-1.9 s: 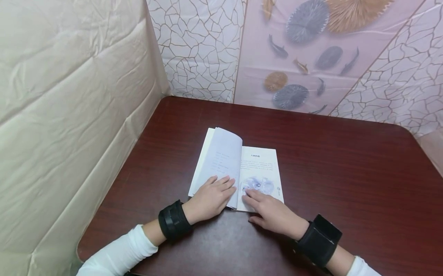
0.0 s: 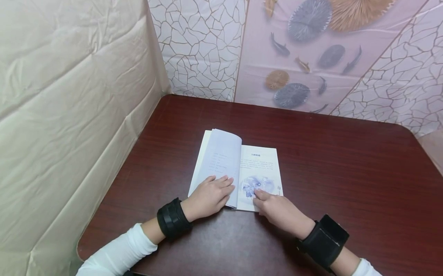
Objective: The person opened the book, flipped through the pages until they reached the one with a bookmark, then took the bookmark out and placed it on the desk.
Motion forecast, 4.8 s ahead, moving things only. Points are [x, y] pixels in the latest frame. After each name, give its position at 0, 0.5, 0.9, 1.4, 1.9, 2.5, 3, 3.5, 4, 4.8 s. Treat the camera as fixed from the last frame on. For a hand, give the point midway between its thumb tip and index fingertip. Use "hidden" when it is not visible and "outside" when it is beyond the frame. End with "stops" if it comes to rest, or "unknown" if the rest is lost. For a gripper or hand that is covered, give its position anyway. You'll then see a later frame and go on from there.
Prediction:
right hand: [261, 205] [263, 206] [263, 205] [262, 204] [263, 201] [269, 198] [272, 196] [278, 193] [281, 186] [267, 190]

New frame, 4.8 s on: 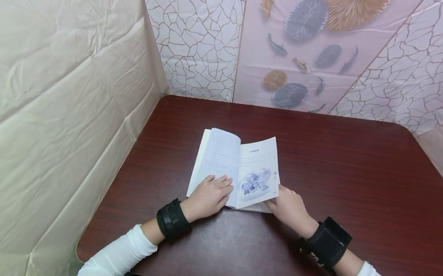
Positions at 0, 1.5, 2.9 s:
right hand: [265, 190] [237, 196] [236, 197]

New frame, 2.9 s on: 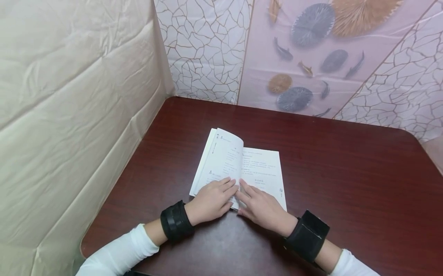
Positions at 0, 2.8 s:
right hand: [239, 199] [258, 208]

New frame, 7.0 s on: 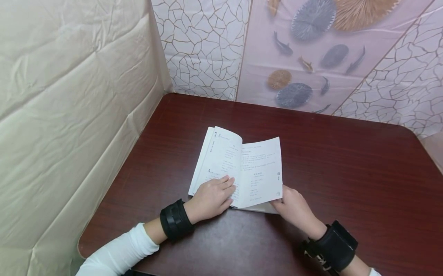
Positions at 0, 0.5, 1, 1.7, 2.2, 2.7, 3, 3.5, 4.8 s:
right hand: [269, 189] [256, 188] [248, 192] [243, 195] [239, 194] [237, 193] [238, 193] [242, 197] [254, 201]

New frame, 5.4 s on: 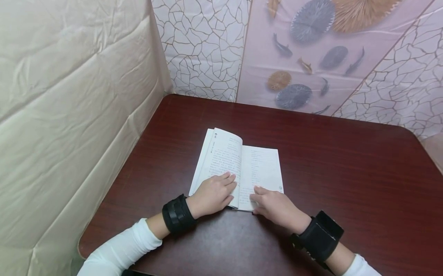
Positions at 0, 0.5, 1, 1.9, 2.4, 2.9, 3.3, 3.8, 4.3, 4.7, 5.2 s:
right hand: [257, 206] [257, 205] [259, 204] [264, 202] [273, 197] [279, 195] [281, 190] [283, 189] [281, 185] [278, 183] [274, 186]

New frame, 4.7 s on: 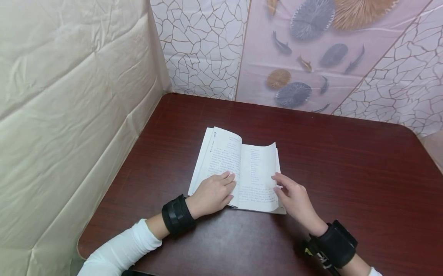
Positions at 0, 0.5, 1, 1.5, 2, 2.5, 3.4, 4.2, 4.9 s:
right hand: [278, 182] [273, 185] [272, 180] [268, 179] [257, 184] [244, 193] [236, 196] stops

